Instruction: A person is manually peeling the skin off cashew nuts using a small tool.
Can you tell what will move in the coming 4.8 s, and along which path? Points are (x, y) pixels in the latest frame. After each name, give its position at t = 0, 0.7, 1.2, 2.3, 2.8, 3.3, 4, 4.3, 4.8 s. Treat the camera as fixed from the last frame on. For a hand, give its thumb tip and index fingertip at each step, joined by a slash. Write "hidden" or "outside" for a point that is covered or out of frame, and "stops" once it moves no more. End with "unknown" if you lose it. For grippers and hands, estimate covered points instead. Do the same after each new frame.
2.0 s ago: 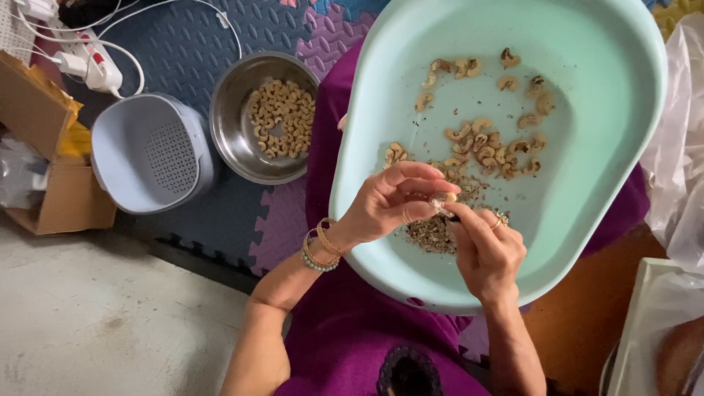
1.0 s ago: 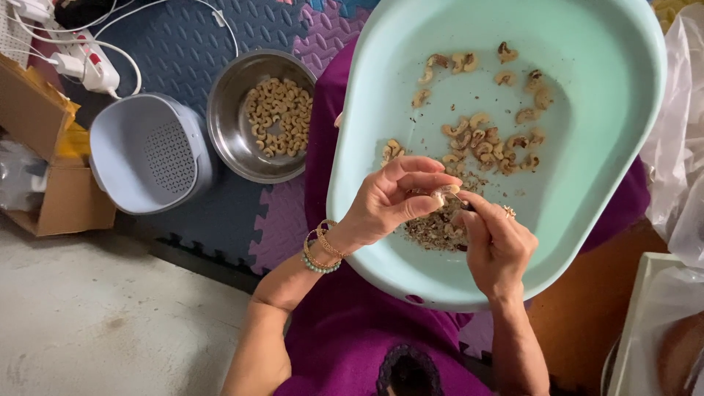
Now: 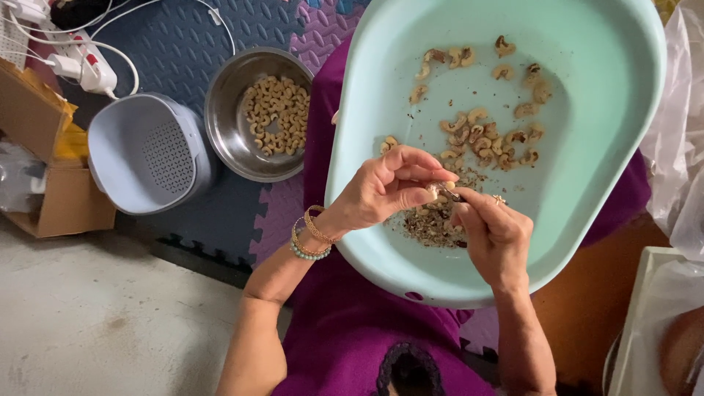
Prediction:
small black-handled peeling knife: (456, 198) (451, 196) (478, 197) (457, 194) (451, 198) (469, 208) (449, 199) stops
cashew nut: (442, 187) (441, 183) (443, 171) (441, 179) (444, 183) (443, 180) stops
left hand: (429, 199)/(439, 168) (428, 191)/(437, 163) (421, 173)/(439, 156) (431, 194)/(437, 159) (431, 193)/(441, 165) (424, 185)/(437, 160) (429, 195)/(434, 166) (428, 189)/(435, 167) (424, 187)/(429, 172)
right hand: (463, 202)/(451, 194) (459, 202)/(441, 199) (487, 203)/(462, 195) (465, 202)/(453, 188) (456, 204)/(439, 201) (477, 211)/(452, 207) (454, 202)/(451, 190) stops

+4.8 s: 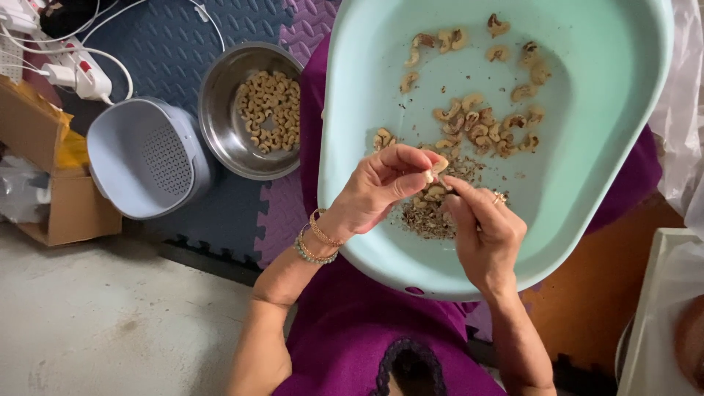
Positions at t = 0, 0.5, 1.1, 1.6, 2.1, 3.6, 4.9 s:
small black-handled peeling knife: (450, 189) (447, 199) (452, 198) (455, 194) (453, 192) (455, 199) (550, 200)
cashew nut: (438, 167) (437, 171) (439, 178) (448, 178) (449, 177) (439, 174) hidden
left hand: (420, 179)/(425, 163) (425, 184)/(426, 170) (430, 199)/(430, 170) (429, 193)/(437, 167) (430, 187)/(437, 161) (423, 180)/(432, 160) (441, 171)/(445, 163)
right hand: (456, 196)/(447, 179) (450, 202)/(441, 190) (455, 200)/(450, 188) (458, 195)/(453, 183) (457, 196)/(453, 182) (459, 201)/(453, 187) (534, 195)/(538, 172)

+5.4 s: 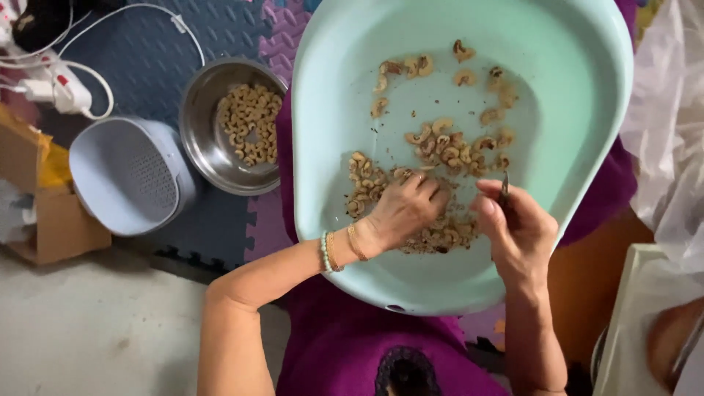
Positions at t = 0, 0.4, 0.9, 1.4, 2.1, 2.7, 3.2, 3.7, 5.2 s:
small black-handled peeling knife: (504, 198) (484, 202) (492, 199) (494, 197) (465, 204) (462, 207) (462, 202) (456, 199) (455, 201)
cashew nut: hidden (462, 181) (465, 187) (458, 190) (447, 180) (446, 184) (443, 174) (437, 169) (435, 178)
left hand: (435, 188)/(439, 194) (454, 189)/(460, 176) (458, 198)/(467, 176) (445, 206)/(457, 176) (437, 198)/(447, 163) (435, 199)/(445, 171) (438, 193)/(442, 161) (434, 190)/(426, 149) (430, 190)/(420, 163)
right hand: (483, 200)/(480, 186) (474, 183)/(470, 169) (477, 185)/(476, 177) (469, 191)/(472, 186) (466, 206)/(460, 188) (462, 207)/(452, 192) (461, 203)/(453, 188) (454, 197)/(445, 186) (455, 201)/(449, 190)

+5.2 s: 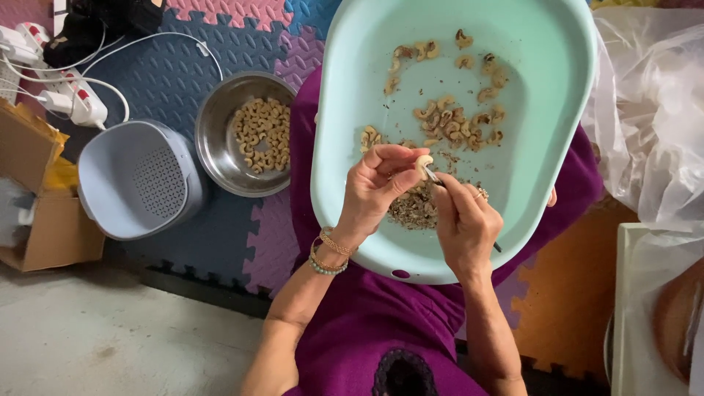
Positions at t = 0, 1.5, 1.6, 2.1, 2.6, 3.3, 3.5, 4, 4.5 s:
cashew nut: (424, 163) (419, 166) (420, 168) (417, 168) (414, 168) (414, 171) (418, 185) (421, 183) (424, 181)
left hand: (419, 173)/(410, 151) (410, 171)/(414, 150) (414, 178)/(417, 153) (413, 185)/(413, 159) (412, 185)/(410, 159) (414, 188)/(408, 164) (415, 201)/(413, 175) (418, 198)/(423, 174) (417, 195)/(427, 176)
right hand: (442, 186)/(436, 176) (442, 187)/(430, 181) (442, 186)/(429, 180) (439, 187)/(431, 177) (442, 188)/(435, 180) (432, 189)/(427, 179) (446, 179)/(442, 165) (428, 186)/(433, 182) (425, 190)/(426, 188)

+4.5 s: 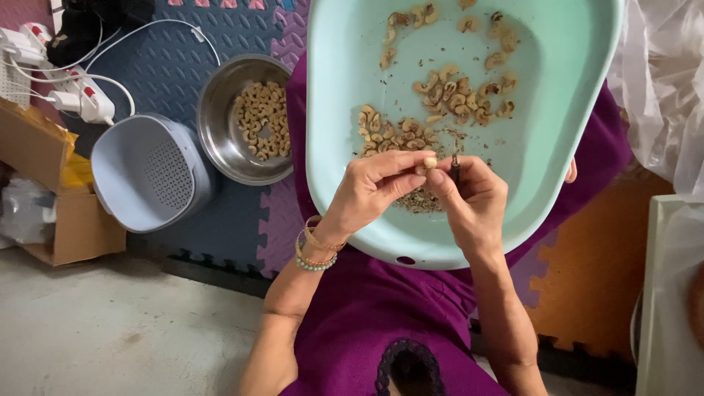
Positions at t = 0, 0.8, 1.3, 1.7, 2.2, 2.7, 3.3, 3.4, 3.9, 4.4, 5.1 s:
small black-handled peeling knife: (455, 176) (458, 176) (436, 189) (436, 188) (437, 185) (436, 188) (435, 187) (434, 186) (435, 185) stops
cashew nut: (429, 163) (422, 177) (410, 170) (410, 169) (409, 169) (410, 167) (410, 170) (410, 170) (411, 169) (406, 166) (402, 163)
left hand: (420, 179)/(431, 158) (421, 194)/(431, 161) (409, 185)/(420, 153) (409, 185)/(420, 153) (406, 188)/(419, 163) (410, 185)/(417, 155) (410, 188)/(414, 159) (408, 188)/(416, 159) (402, 186)/(417, 165) (400, 183)/(416, 155) (398, 183)/(413, 153)
right hand: (431, 172)/(434, 170) (435, 179)/(438, 173) (431, 191)/(424, 178) (429, 189)/(425, 176) (439, 182)/(427, 167) (434, 188)/(425, 177) (431, 185)/(424, 173) (435, 184)/(425, 172) (436, 182)/(427, 165) (432, 188)/(422, 173) (432, 180)/(428, 164)

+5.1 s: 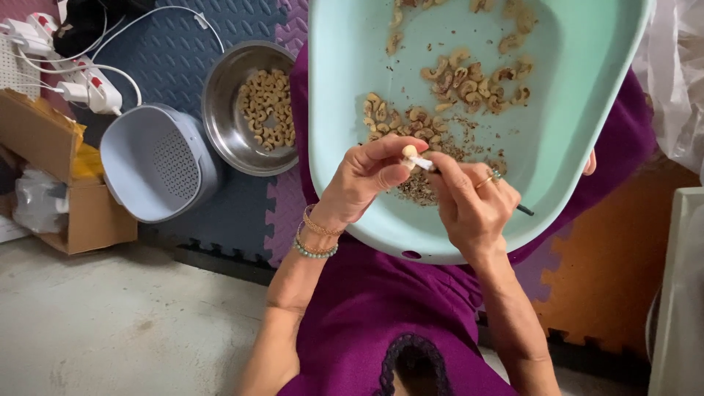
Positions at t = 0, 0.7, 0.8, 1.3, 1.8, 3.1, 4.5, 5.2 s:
small black-handled peeling knife: (441, 173) (441, 176) (442, 176) (463, 174) (467, 162) (441, 175) stops
cashew nut: (409, 154) (411, 153) (411, 153) (406, 148) (425, 163) (420, 152) stops
left hand: (405, 175)/(421, 144) (407, 170)/(422, 139) (407, 171)/(423, 140) (414, 171)/(414, 140) (413, 176)/(426, 152) (415, 173)/(417, 149) (415, 174)/(413, 149) (415, 174)/(410, 156)

